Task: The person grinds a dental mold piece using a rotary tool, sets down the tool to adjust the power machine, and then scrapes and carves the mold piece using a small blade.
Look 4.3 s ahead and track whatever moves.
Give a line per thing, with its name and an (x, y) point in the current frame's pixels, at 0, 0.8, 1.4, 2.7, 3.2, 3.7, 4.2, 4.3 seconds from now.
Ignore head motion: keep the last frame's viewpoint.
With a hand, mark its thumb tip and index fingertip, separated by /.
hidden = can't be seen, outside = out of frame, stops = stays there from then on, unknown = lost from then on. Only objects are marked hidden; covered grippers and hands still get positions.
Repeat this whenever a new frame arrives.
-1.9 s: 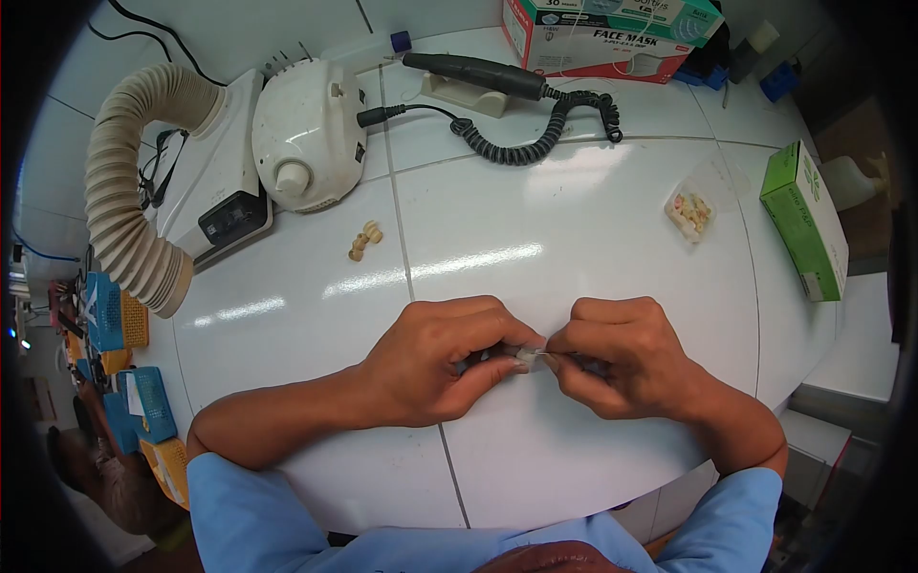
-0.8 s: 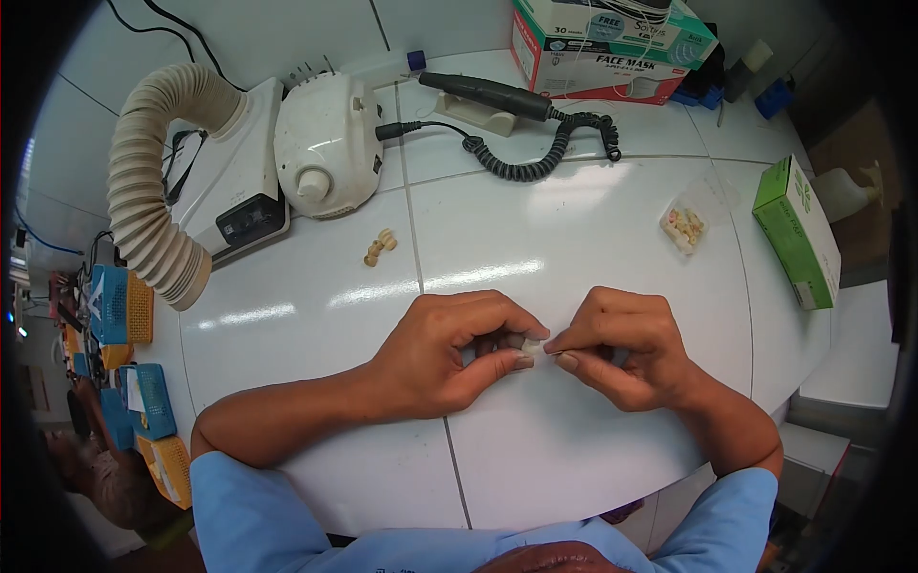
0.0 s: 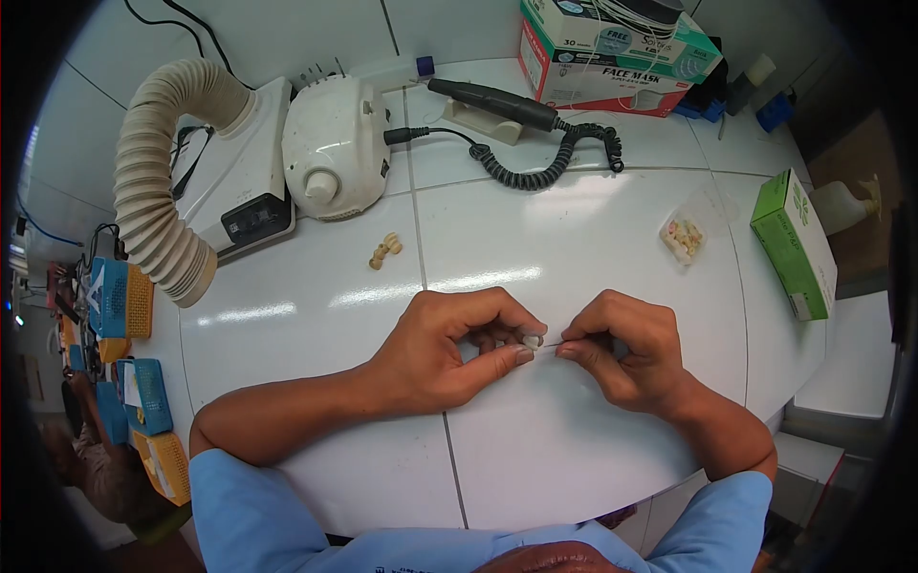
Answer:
small white dental mold piece: (531, 341) (531, 360) (533, 366) (534, 360) (535, 366) (534, 364) (528, 354) (528, 354)
small thin metal blade: (552, 345) (547, 356) (550, 364) (549, 358) (552, 366) (552, 365) (544, 352) (544, 354)
left hand: (521, 358)/(536, 334) (519, 371)/(525, 354) (515, 377)/(522, 360) (522, 374)/(526, 355) (522, 380)/(526, 361) (523, 380)/(526, 359) (522, 370)/(525, 343) (521, 371)/(526, 342)
right hand: (560, 349)/(573, 339) (557, 359)/(569, 352) (560, 368)/(564, 364) (570, 361)/(549, 353) (560, 370)/(556, 361) (561, 369)/(550, 359) (566, 359)/(558, 349) (566, 361)/(558, 351)

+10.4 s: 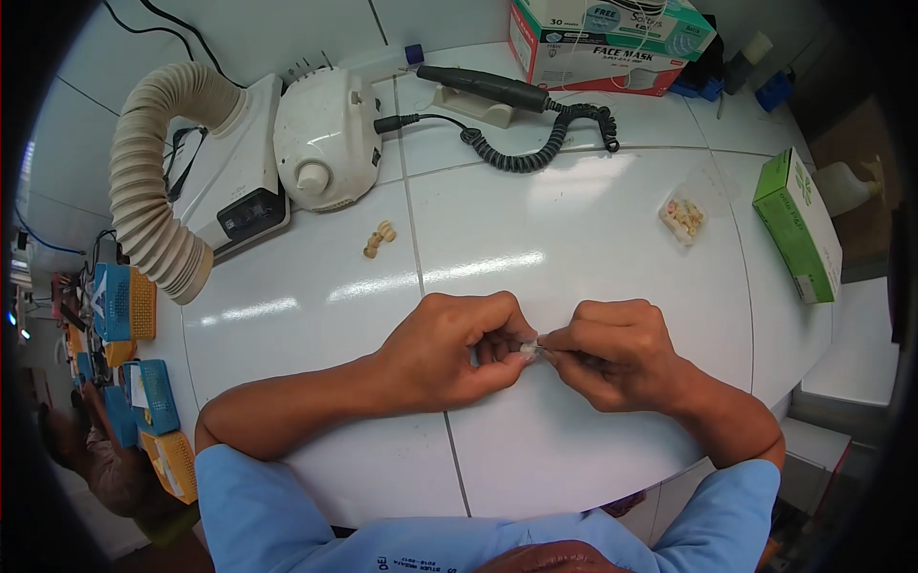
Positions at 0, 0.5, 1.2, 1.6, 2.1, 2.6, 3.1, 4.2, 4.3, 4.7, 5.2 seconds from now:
small thin metal blade: (542, 350) (543, 348) (543, 350) (544, 351) (544, 353) (543, 350) (544, 344) (565, 328) (564, 328) (553, 334) (549, 333)
right hand: (564, 355)/(554, 351) (563, 352)/(555, 350) (562, 355)/(554, 352) (565, 354)/(557, 352) (563, 357)/(556, 353) (560, 357)/(553, 350) (560, 351)/(553, 343) (575, 332)/(575, 323) (568, 334)/(573, 322) (568, 336)/(566, 327) (568, 339)/(561, 331)

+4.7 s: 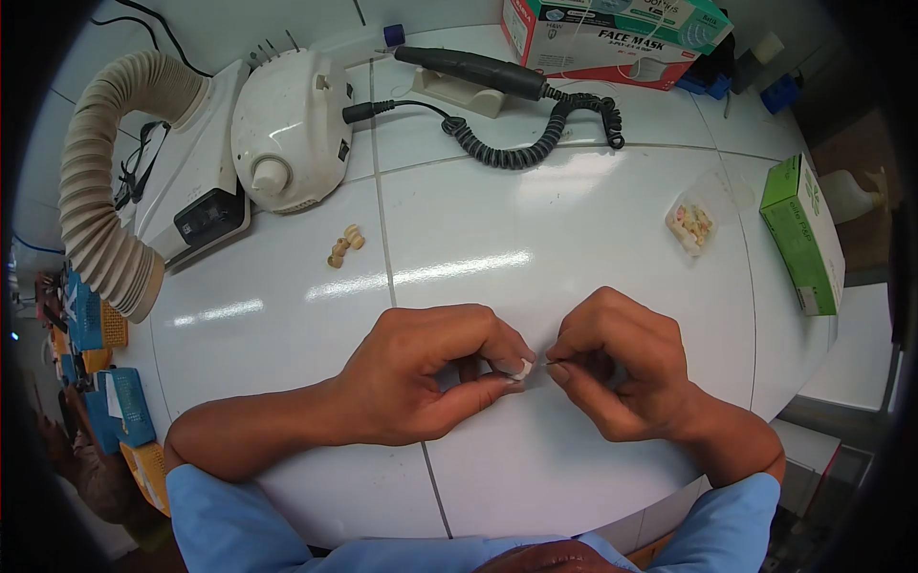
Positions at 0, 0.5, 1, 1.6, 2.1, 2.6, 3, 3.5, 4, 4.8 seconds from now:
small thin metal blade: (546, 362) (541, 361) (537, 371) (539, 365) (537, 365) (539, 371) (539, 371) (537, 372) (537, 372) (536, 379)
left hand: (497, 390)/(503, 375) (494, 388)/(509, 370) (499, 380)/(512, 358) (500, 372)/(520, 355) (503, 383)/(522, 353) (502, 382)/(529, 353) (504, 393)/(531, 357) (506, 393)/(527, 359) (504, 391)/(525, 361) (503, 390)/(519, 360)
right hand: (563, 363)/(562, 356) (563, 367)/(556, 360) (568, 374)/(554, 368) (563, 370)/(553, 365) (565, 369)/(551, 363) (566, 379)/(554, 371) (572, 383)/(553, 373) (569, 378)/(550, 368) (569, 377)/(551, 367) (567, 384)/(550, 380)

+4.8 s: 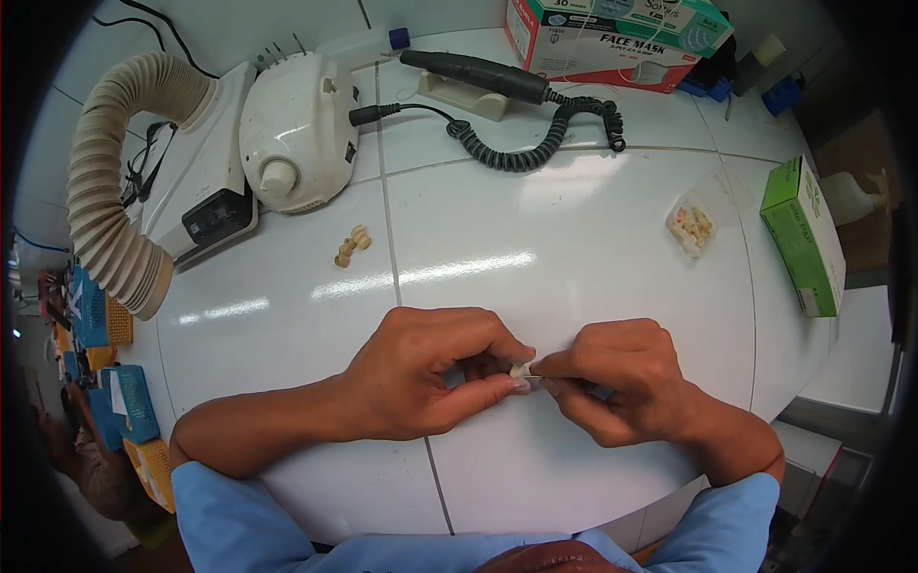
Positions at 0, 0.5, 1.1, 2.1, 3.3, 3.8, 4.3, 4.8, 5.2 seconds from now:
small thin metal blade: (538, 377) (544, 363) (540, 367) (550, 336) (549, 338) (549, 340) (548, 343) stops
left hand: (506, 388)/(521, 358) (507, 386)/(524, 357) (506, 384)/(527, 355) (509, 390)/(514, 369) (508, 395)/(517, 371) (504, 397)/(518, 371) (502, 399)/(521, 379) stops

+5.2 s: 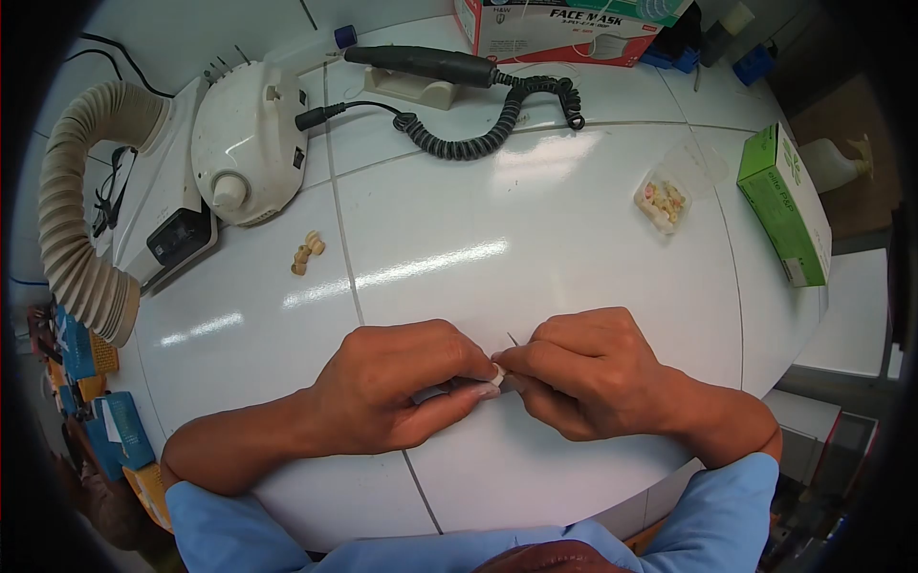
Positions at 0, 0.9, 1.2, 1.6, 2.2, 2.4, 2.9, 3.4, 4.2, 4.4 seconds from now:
right hand: (526, 376)/(524, 369) (513, 378)/(518, 367) (513, 381)/(515, 364) (511, 382)/(515, 368) (512, 379)/(510, 364) (510, 382)/(512, 366) (507, 379)/(516, 367) (506, 386)/(521, 367) (507, 384)/(523, 371) (519, 378)/(520, 371)

